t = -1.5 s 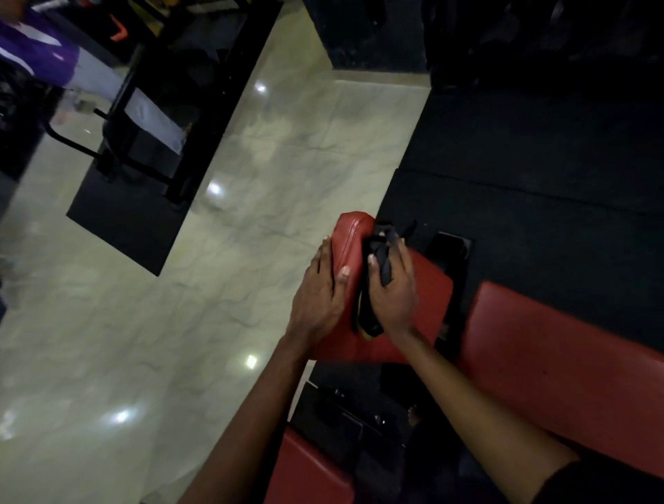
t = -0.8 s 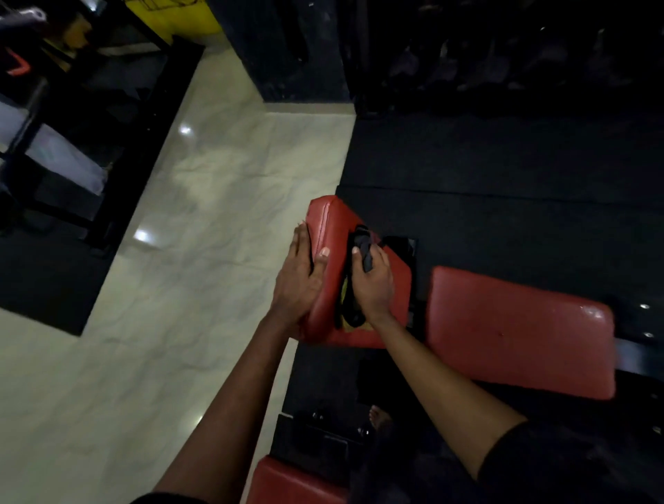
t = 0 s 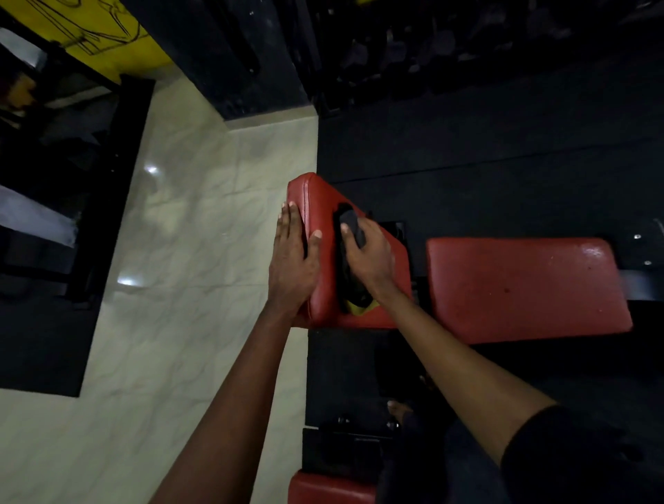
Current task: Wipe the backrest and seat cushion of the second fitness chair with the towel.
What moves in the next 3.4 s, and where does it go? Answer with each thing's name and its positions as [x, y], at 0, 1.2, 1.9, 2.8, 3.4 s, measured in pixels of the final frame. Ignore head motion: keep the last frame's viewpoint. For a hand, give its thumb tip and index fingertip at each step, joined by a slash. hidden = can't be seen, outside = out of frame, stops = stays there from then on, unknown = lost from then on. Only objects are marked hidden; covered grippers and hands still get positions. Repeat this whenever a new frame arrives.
yellow and dark gray towel: [353, 260] [340, 330] [327, 327] [367, 331] [377, 323]
left hand: [315, 229]/[289, 203] [319, 236]/[294, 201] [306, 242]/[297, 204] [326, 286]/[299, 239] [331, 289]/[303, 241]
right hand: [343, 222]/[349, 217] [343, 298]/[352, 300] [331, 293]/[343, 291] [381, 306]/[382, 314] [384, 299]/[386, 308]

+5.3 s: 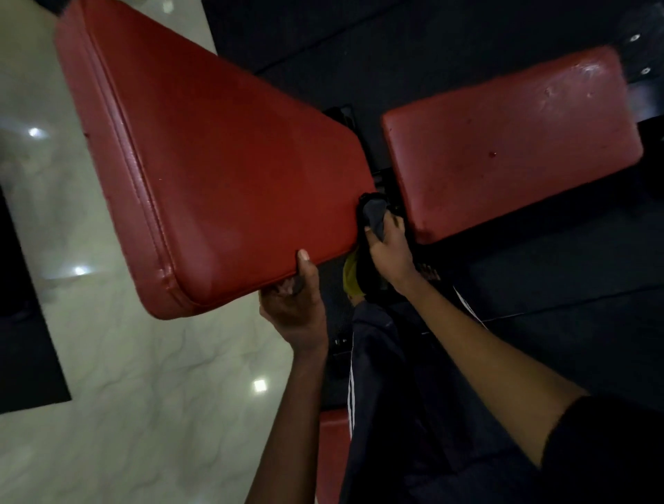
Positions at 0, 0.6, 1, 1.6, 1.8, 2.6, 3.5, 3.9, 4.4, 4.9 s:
yellow and dark gray towel: [366, 247] [385, 241] [389, 240] [392, 230] [383, 226] [330, 193] [303, 147] [289, 132] [272, 101] [253, 89]
left hand: [301, 245]/[285, 251] [318, 239]/[272, 244] [321, 239]/[270, 251] [335, 229]/[288, 250] [333, 227]/[289, 252] [309, 229]/[228, 315] [249, 218]/[136, 247] [221, 187]/[120, 154] [201, 148]/[80, 83] [200, 148]/[137, 85]
right hand: [367, 230]/[376, 215] [387, 216]/[401, 201] [390, 221]/[396, 204] [384, 204]/[386, 195] [373, 206]/[379, 200] [313, 183]/[308, 152] [270, 128]/[268, 97] [250, 101]/[250, 83] [227, 58]/[236, 67] [215, 49]/[218, 47]

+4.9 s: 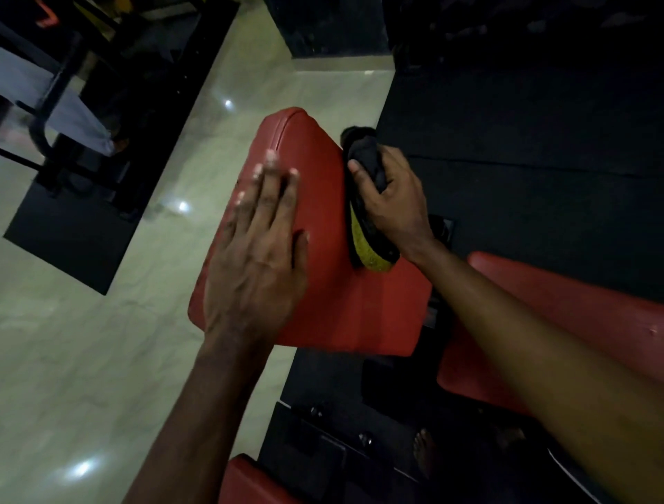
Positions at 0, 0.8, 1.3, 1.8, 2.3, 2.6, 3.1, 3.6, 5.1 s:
yellow and dark gray towel: [366, 200] [416, 273] [427, 270] [432, 281] [433, 305] [437, 302] [427, 387] [547, 372] [491, 391]
left hand: [298, 230]/[288, 176] [362, 270]/[365, 220] [386, 277]/[390, 233] [395, 279]/[397, 235] [408, 275]/[415, 237] [414, 279]/[420, 244] [416, 286]/[425, 257] [449, 379]/[442, 359] [378, 361]/[415, 361]
right hand: [356, 166]/[361, 161] [411, 245]/[419, 240] [420, 241]/[424, 243] [429, 246]/[435, 245] [437, 271]/[443, 268] [441, 270]/[441, 276] [422, 334]/[418, 342] [514, 363]/[532, 328] [459, 403]/[438, 383]

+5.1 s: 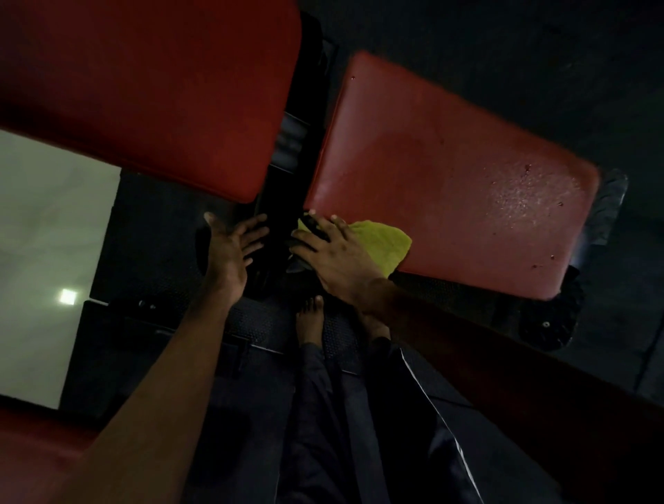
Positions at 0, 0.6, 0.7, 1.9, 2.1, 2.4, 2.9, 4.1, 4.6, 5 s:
yellow and dark gray towel: [358, 247] [403, 235] [400, 219] [387, 166] [399, 139] [390, 129] [395, 137] [411, 114] [450, 146] [448, 163]
left hand: [205, 218]/[265, 218] [317, 237]/[300, 220] [316, 241]/[299, 219] [335, 206]/[308, 176] [338, 208]/[309, 174] [340, 209]/[311, 167] [355, 202]/[329, 151] [348, 177]/[326, 126] [366, 181]/[326, 126] [364, 180]/[354, 118]
right hand: [319, 266]/[295, 244] [376, 234]/[367, 195] [370, 215]/[367, 178] [363, 154]/[352, 123] [369, 128]/[365, 100] [361, 123]/[345, 99] [361, 125]/[350, 102] [369, 90]/[372, 74] [444, 123]/[459, 100] [432, 146]/[433, 115]

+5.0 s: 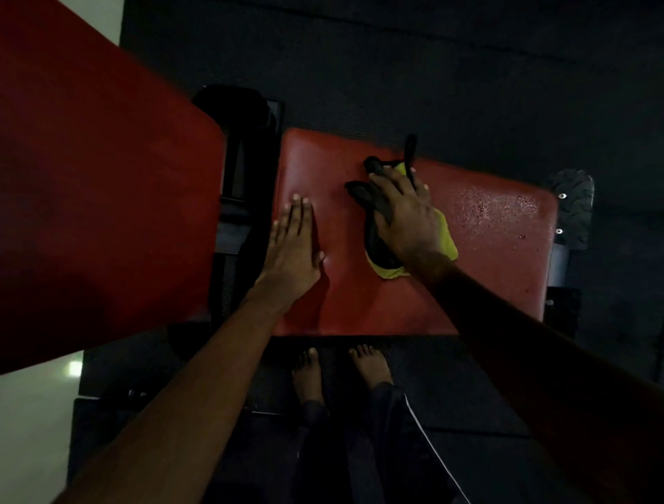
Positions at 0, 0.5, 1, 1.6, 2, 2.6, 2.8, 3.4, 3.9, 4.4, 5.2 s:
yellow and dark gray towel: [400, 220] [394, 222] [430, 213] [466, 217] [473, 222] [493, 232] [513, 234] [533, 249] [542, 237] [543, 254] [521, 318]
left hand: [321, 251]/[297, 197] [328, 256]/[302, 199] [361, 258]/[336, 197] [378, 255]/[362, 191] [375, 255]/[359, 192] [426, 256]/[409, 192] [429, 257]/[413, 193] [427, 259]/[412, 193] stops
right hand: [381, 207]/[376, 176] [370, 209]/[360, 181] [393, 191]/[406, 165] [459, 190]/[472, 170] [453, 202]/[451, 175] [467, 210]/[461, 183] [499, 207]/[502, 186] [524, 227]/[532, 202] [540, 213]/[544, 191] [551, 226]/[563, 217] [524, 304]/[542, 284]

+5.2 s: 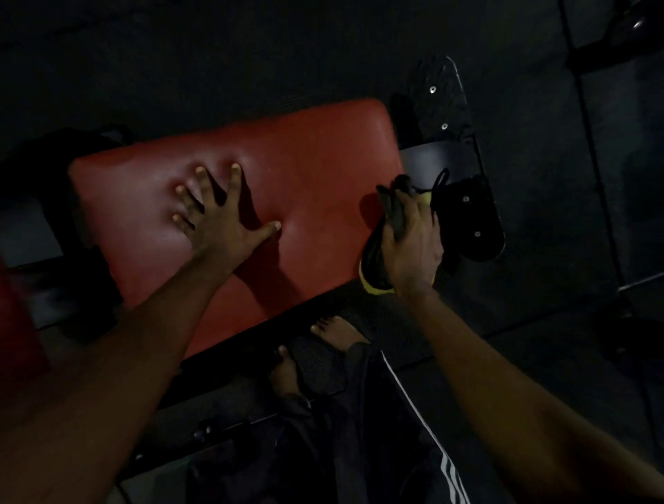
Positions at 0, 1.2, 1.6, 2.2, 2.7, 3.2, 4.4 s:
yellow and dark gray towel: [396, 237] [386, 269] [376, 252] [344, 263] [294, 286] [290, 278] [257, 304]
left hand: [280, 227]/[233, 168] [265, 287]/[250, 231] [255, 294]/[234, 249] [227, 316]/[206, 276] [210, 320]/[185, 280] [208, 321]/[183, 283] [160, 353]/[155, 332]
right hand: [392, 223]/[401, 195] [372, 250]/[372, 231] [352, 228]/[371, 203] [334, 254]/[365, 221] [268, 284]/[280, 245] [252, 268]/[280, 232] [228, 304]/[241, 268]

